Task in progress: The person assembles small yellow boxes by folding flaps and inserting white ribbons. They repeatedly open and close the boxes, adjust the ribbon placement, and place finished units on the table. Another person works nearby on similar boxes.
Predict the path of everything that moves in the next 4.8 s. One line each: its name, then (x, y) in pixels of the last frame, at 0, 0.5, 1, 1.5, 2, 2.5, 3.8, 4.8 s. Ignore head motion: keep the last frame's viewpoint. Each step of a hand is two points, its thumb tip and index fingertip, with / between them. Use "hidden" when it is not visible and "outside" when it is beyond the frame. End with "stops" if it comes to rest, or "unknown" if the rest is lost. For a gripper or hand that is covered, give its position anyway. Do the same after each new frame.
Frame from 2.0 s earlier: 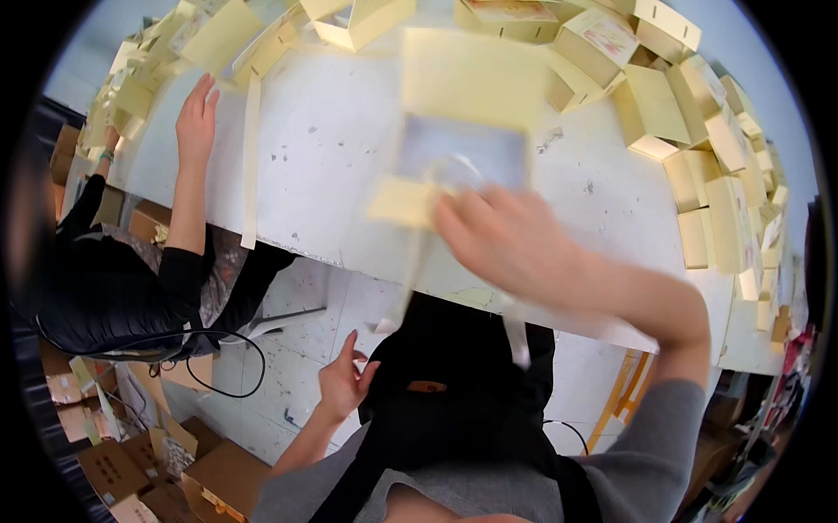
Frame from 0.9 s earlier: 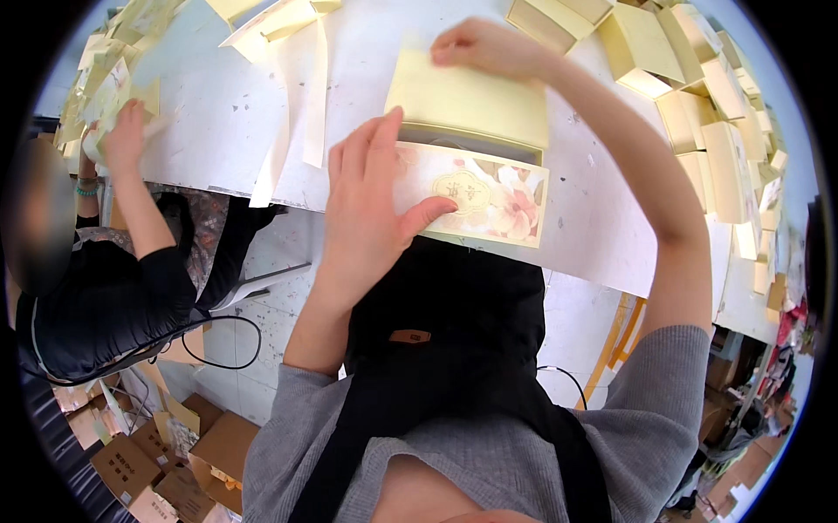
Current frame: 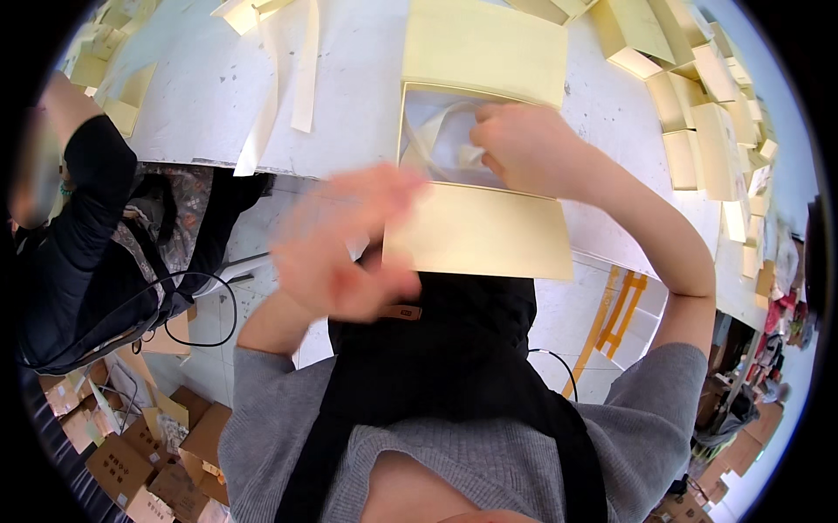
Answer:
yellow floral gift box: (478, 146) (478, 146) (478, 146) (478, 146) (480, 181) (497, 191) (504, 147) (497, 149)
white satin ribbon: (445, 137) (417, 39) (471, 39) (449, 25) (417, 84) (422, 156) (412, 114) (562, 103)
left hand: (419, 242)/(413, 202) outside (354, 56)/(350, 23) (495, 104)/(489, 107) (444, 248)/(460, 230) (464, 266)/(477, 239) (528, 226)/(527, 222) (490, 340)/(488, 325)
right hand: (487, 150)/(494, 143) (533, 85)/(546, 88) (539, 65)/(543, 90) (499, 88)/(494, 77) (525, 156)/(530, 160) (553, 175)/(553, 183) (540, 177)/(541, 184) unknown

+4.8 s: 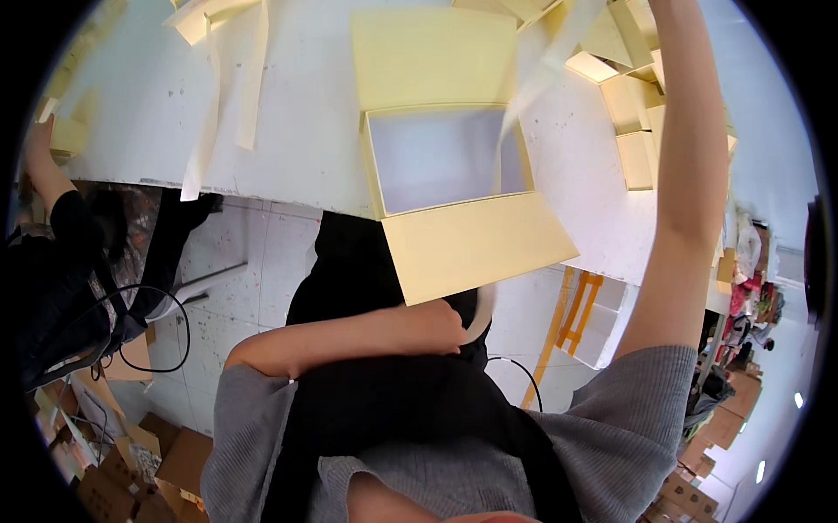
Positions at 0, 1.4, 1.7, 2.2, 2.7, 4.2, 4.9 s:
yellow floral gift box: (448, 160) (477, 185) (470, 173) (466, 185) (451, 172) (452, 180) (458, 173)
white satin ribbon: (517, 111) (545, 147) (527, 175) (496, 218) (483, 157) (469, 185) (486, 169)
left hand: (445, 354)/(442, 339) (395, 255)/(400, 246) (398, 245)/(396, 236) (408, 224)/(383, 206) (286, 300)/(275, 282) (501, 194)/(494, 200) (477, 188)/(501, 164)

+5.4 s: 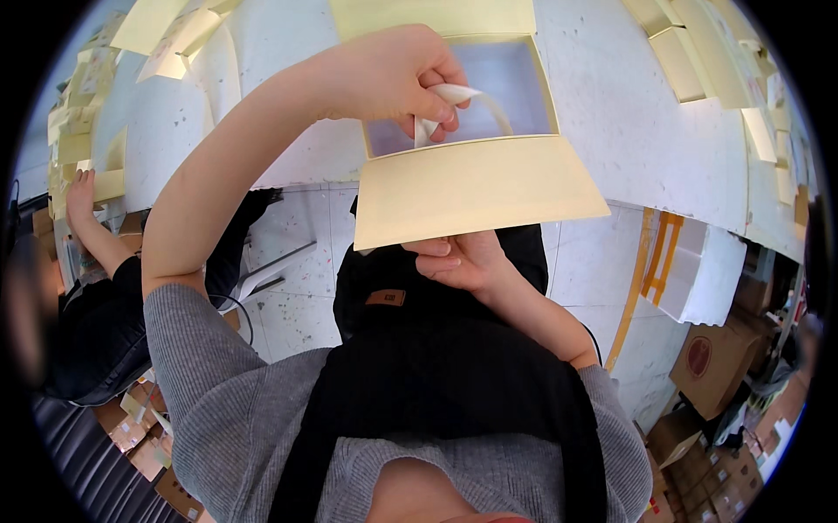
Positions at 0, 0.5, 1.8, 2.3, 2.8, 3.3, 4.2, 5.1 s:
yellow floral gift box: (458, 111) (476, 106) (232, 49) (133, 72) stops
white satin ribbon: (456, 95) (461, 80) (351, 132) (181, 119) stops
yellow floral gift box: hidden hidden outside outside (360, 118) (393, 86) (381, 100) (381, 100)
white satin ribbon: hidden hidden hidden hidden hidden (399, 92) (373, 110) (226, 64)
left hand: (446, 120)/(455, 109) (457, 100)/(487, 64) (250, 118)/(248, 93) (213, 58)/(163, 46) (324, 152)/(304, 132) (347, 175)/(337, 174) (254, 80)/(241, 76) (120, 55)/(137, 32)
right hand: (454, 189)/(426, 204) (508, 219)/(496, 204) outside outside (447, 137)/(386, 83) outside (374, 83)/(366, 70) outside

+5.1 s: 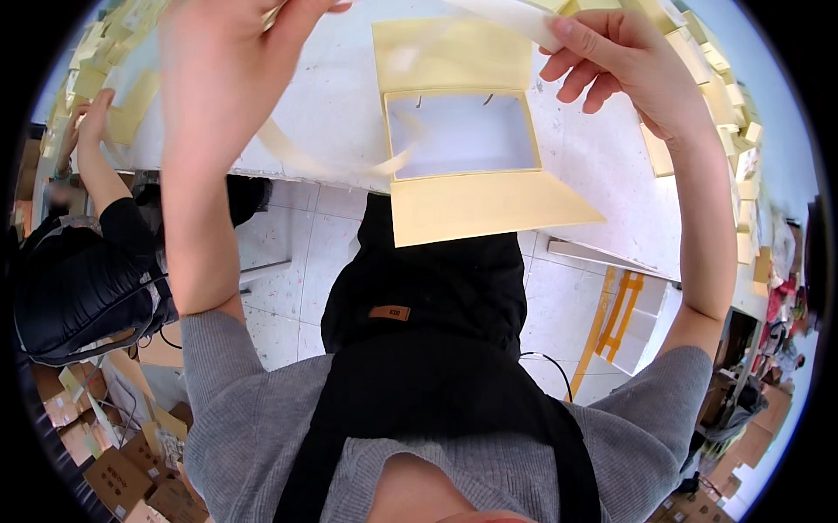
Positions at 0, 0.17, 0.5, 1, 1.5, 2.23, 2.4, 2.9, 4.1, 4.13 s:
yellow floral gift box: (461, 135) (461, 135) (461, 135) (461, 135) (461, 135) (461, 135) (461, 135) (488, 167) stops
white satin ribbon: (393, 52) (430, 70) (441, 81) (463, 54) (527, 64) (519, 188) (436, 165) (512, 235) (502, 202) (491, 191)
left hand: outside (380, 60)/(412, 51) (405, 75)/(418, 71) (399, 32)/(402, 32) (486, 21)/(463, 36) (491, 139)/(477, 112) (386, 33)/(354, 26) (438, 150)/(425, 143) (269, 56)/(273, 56) (268, 57)/(270, 55)
right hand: (546, 26)/(547, 59) (581, 10)/(567, 31) (614, 21)/(616, 30) (548, 98)/(570, 110) (554, 92)/(549, 91) (527, 98)/(523, 94) (508, 121)/(506, 135) (511, 127)/(516, 143) (517, 136)/(518, 143) (520, 137)/(520, 143)

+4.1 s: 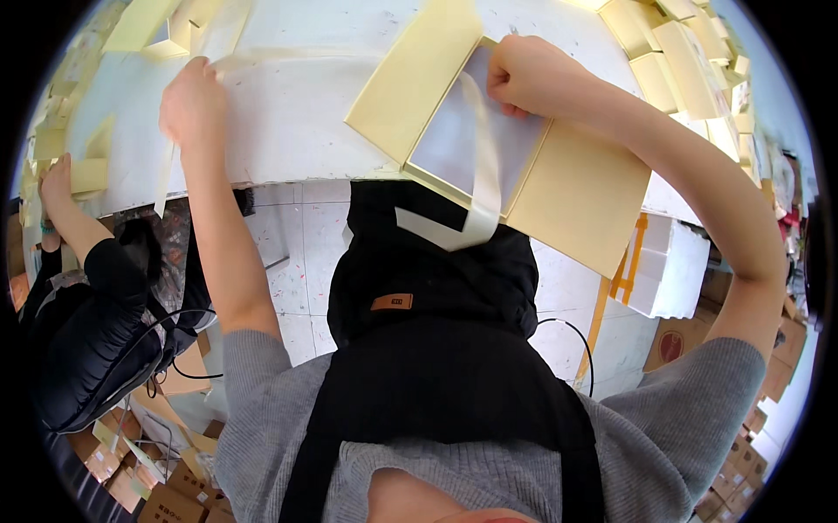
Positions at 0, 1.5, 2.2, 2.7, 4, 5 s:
yellow floral gift box: (481, 131) (490, 137) (476, 120) (471, 133) (470, 132) (328, 19)
white satin ribbon: (484, 157) (498, 156) (467, 76) (430, 161) (491, 81) (300, 24)
left hand: (220, 59)/(223, 56) (424, 59)/(426, 54) (503, 135)/(505, 110) (263, 320)/(290, 289) (388, 142)/(398, 135) (215, 162)/(192, 158)
right hand: (508, 94)/(509, 100) (488, 64)/(492, 74) (495, 89)/(483, 74) (506, 74)/(482, 67) (462, 140)/(460, 149) (342, 92)/(341, 86)

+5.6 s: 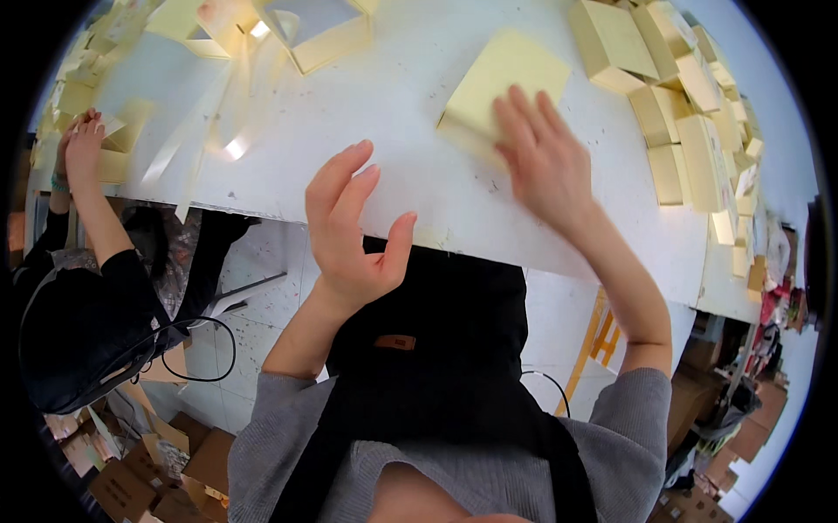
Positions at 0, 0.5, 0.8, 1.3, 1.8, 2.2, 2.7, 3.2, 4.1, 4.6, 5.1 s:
yellow floral gift box: (501, 98) (471, 154) (462, 159) (448, 176) (448, 176) (448, 176) (448, 176) (448, 176) (499, 207) (512, 200) (512, 200)
white satin ribbon: hidden hidden hidden (434, 174) (427, 164) (433, 156) (417, 127) (418, 123) (409, 206) (425, 203) (425, 205)
left hand: (407, 212)/(379, 169) (442, 204)/(429, 146) (414, 164)/(413, 103) (353, 148)/(363, 132) (314, 135)/(287, 113) (373, 86)/(387, 87) (413, 85)/(413, 101) (381, 120)/(360, 86) (462, 266)/(467, 254) (481, 264)/(485, 254) (483, 267)/(487, 257)
right hand: (508, 139)/(507, 94) (542, 165)/(548, 129) (516, 174)/(492, 110) (528, 234)/(531, 233) (472, 134)/(493, 136) (480, 86)/(488, 77) (488, 61)/(470, 42) (492, 108)/(493, 107) (507, 175)/(496, 163) (529, 165)/(522, 143) (544, 165)/(525, 138)

